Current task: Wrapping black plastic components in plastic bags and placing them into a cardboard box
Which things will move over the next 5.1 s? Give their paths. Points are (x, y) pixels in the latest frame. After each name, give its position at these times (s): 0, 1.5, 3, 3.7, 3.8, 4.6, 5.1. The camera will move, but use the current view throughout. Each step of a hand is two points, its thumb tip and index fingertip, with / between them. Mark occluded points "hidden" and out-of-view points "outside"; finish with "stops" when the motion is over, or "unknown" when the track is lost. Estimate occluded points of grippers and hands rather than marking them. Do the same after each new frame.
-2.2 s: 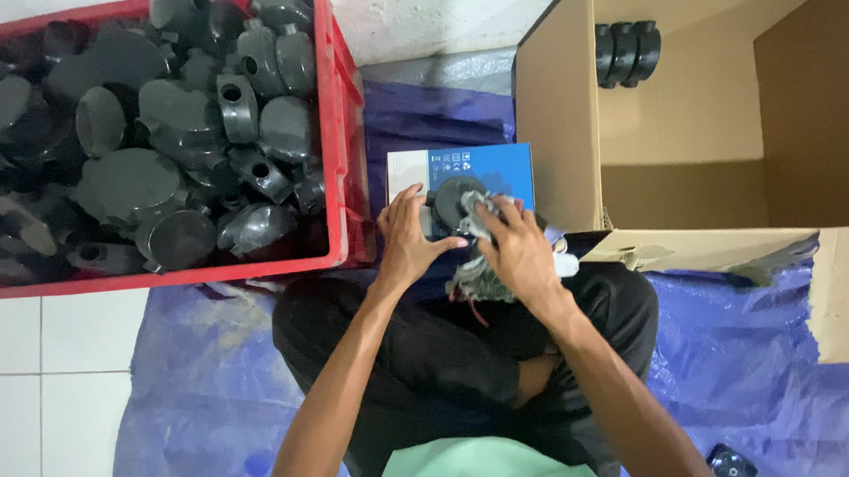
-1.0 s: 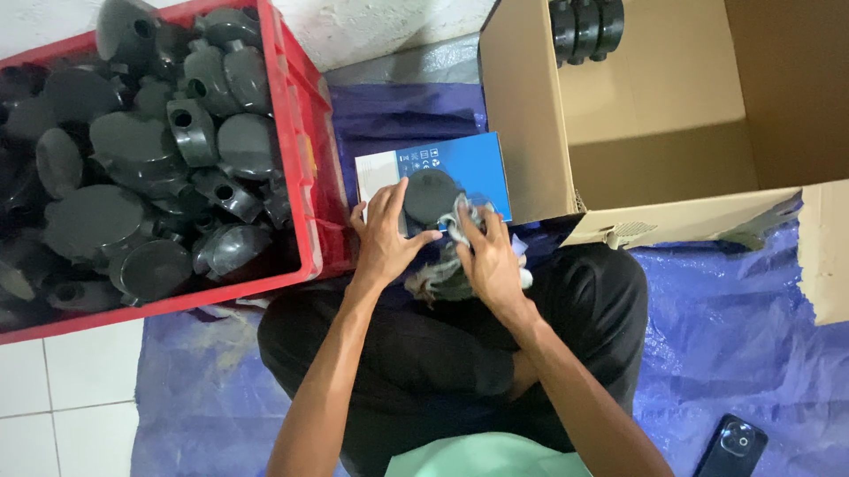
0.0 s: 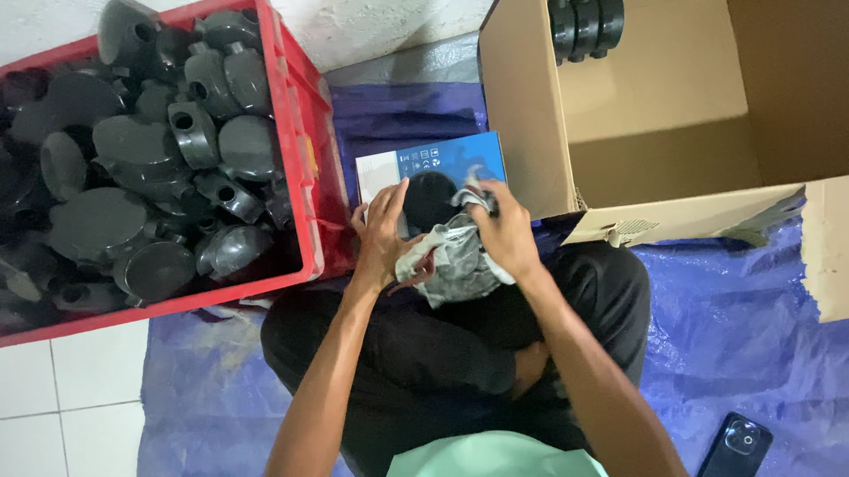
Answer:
gray and white cloth rag: (458, 257) (463, 250) (454, 281) (462, 257) stops
right hand: (474, 206)/(477, 183) (458, 195)/(448, 176) (447, 254)/(432, 234) (438, 206)/(430, 190) (433, 213)/(424, 196) (442, 210)/(439, 189) (446, 208)/(441, 189)

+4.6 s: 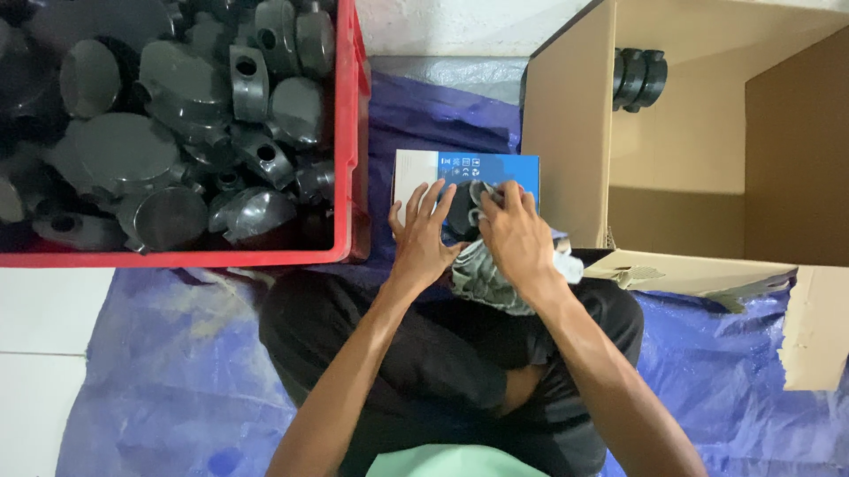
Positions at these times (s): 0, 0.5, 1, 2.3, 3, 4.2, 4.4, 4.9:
round black plastic component: (463, 209) (464, 210) (468, 210) (474, 204) (478, 203) (493, 213) (492, 213) (498, 207)
gray and white cloth rag: (494, 270) (494, 273) (497, 281) (520, 252) (488, 271) (516, 258) (507, 264) (503, 273)
left hand: (463, 249)/(454, 190) (464, 248)/(455, 189) (463, 248)/(455, 190) (464, 252)/(456, 191) (476, 244)/(470, 172) (470, 237)/(491, 191) (464, 230)/(488, 196) (472, 220)/(496, 198)
right hand: (486, 220)/(486, 199) (488, 219)/(486, 200) (491, 228)/(484, 210) (482, 241)/(463, 234) (502, 238)/(491, 210) (523, 222)/(521, 189) (517, 226)/(515, 197) (526, 225)/(528, 198)

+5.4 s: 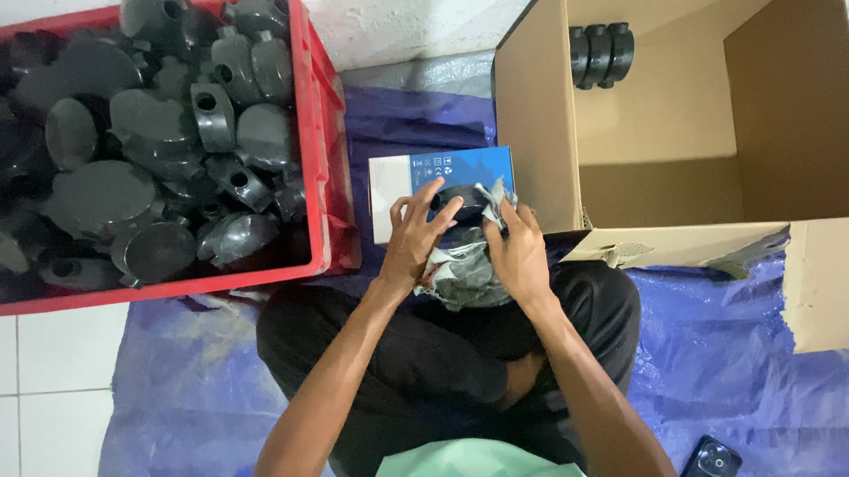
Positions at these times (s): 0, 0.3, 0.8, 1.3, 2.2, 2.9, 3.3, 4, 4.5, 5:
gray and white cloth rag: (468, 265) (468, 266) (464, 250) (461, 247) (491, 263) (476, 248) (481, 247) (485, 261) (482, 258) (480, 252)
left hand: (452, 219)/(461, 195) (452, 220)/(444, 185) (434, 222)/(436, 176) (432, 217)/(419, 171) (452, 217)/(449, 182) (453, 216)/(460, 185) (444, 217)/(457, 184) (458, 214)/(461, 183) (453, 216)/(456, 184) (449, 218)/(457, 186)
right hand: (488, 221)/(496, 196) (481, 224)/(490, 191) (442, 229)/(444, 205) (443, 237)/(442, 213) (490, 219)/(487, 190) (483, 227)/(472, 193) (477, 223)/(468, 187) (494, 216)/(495, 195) (495, 214)/(492, 188) (493, 215)/(490, 186)

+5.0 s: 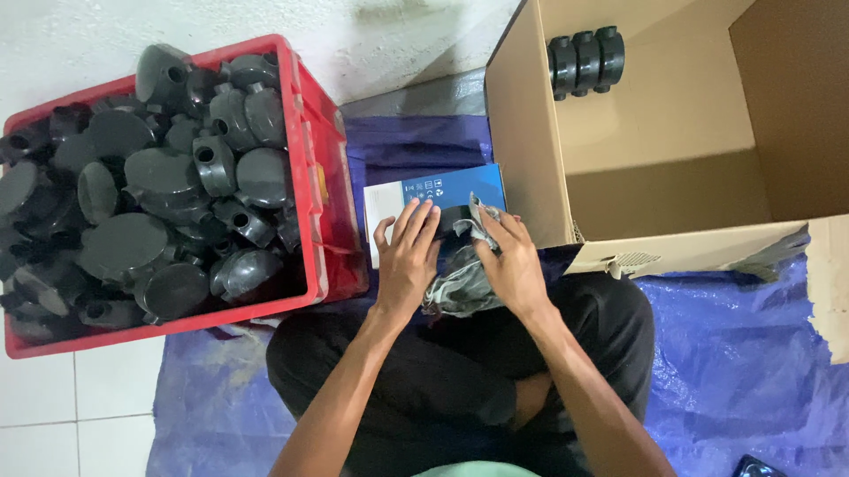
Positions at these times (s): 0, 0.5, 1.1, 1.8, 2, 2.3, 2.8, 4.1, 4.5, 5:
round black plastic component: (455, 221) (452, 225) (442, 238) (443, 232) (436, 237) (434, 235) (451, 229) (445, 236) (457, 238) (460, 238)
gray and white cloth rag: (467, 274) (470, 285) (472, 280) (467, 269) (470, 267) (457, 269) (464, 277) (475, 284) (490, 299) (474, 291)
left hand: (438, 241)/(440, 211) (436, 240)/(437, 208) (425, 250)/(440, 214) (418, 242)/(437, 215) (417, 246)/(433, 222) (415, 247)/(429, 222) (424, 243)/(437, 216) (427, 246)/(446, 228) (430, 251)/(450, 230) (427, 243)/(450, 223)
right hand: (478, 236)/(472, 208) (486, 247)/(489, 216) (458, 262)/(449, 234) (461, 257)/(451, 221) (461, 264)/(446, 235) (454, 263)/(441, 231) (458, 280)/(447, 256) (466, 252)/(454, 233) (496, 227)/(488, 225) (493, 232)/(482, 218)

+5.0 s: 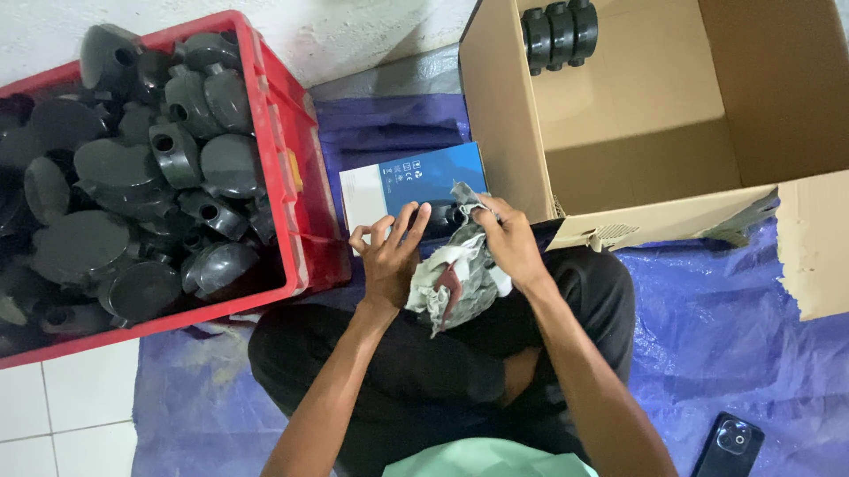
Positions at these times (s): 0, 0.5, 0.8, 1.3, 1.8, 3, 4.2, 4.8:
round black plastic component: (442, 220) (440, 215) (437, 207) (436, 202) (431, 187) (441, 207) (442, 212) (444, 222)
gray and white cloth rag: (459, 273) (442, 270) (455, 290) (471, 264) (440, 261) (455, 258) (459, 280) (469, 260)
left hand: (409, 226)/(431, 205) (418, 215)/(439, 194) (420, 216)/(426, 191) (421, 215)/(425, 187) (422, 199)/(419, 169) (430, 227)/(418, 197) (429, 234)/(416, 208) (437, 242)/(435, 221)
right hand: (475, 212)/(463, 198) (473, 217)/(466, 201) (478, 245)/(471, 221) (490, 243)/(486, 219) (446, 236)/(443, 213) (454, 237)/(437, 207) (471, 260)/(456, 233) (462, 247)/(453, 217)

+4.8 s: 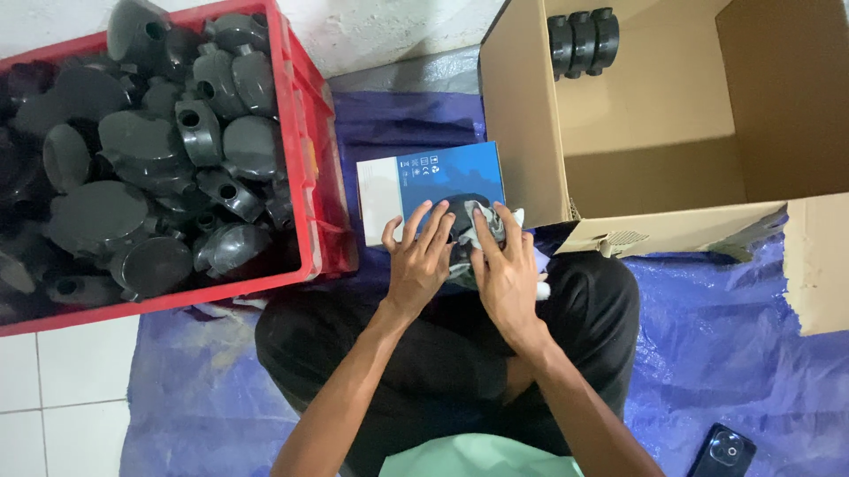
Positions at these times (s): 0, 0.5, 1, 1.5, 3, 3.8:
round black plastic component: (463, 216) (456, 218) (450, 197) (452, 198) (446, 200) (445, 200)
gray and white cloth rag: (486, 254) (486, 257) (464, 263) (479, 257) (470, 284) (468, 265)
left hand: (453, 236)/(454, 214) (433, 236)/(442, 215) (415, 230)/(427, 206) (457, 240)/(446, 176) (449, 236)/(414, 163) (453, 239)/(416, 163)
right hand: (480, 242)/(473, 211) (506, 242)/(511, 209) (468, 243)/(458, 215) (485, 227)/(480, 203) (471, 224)/(469, 211) (472, 210)/(468, 195)

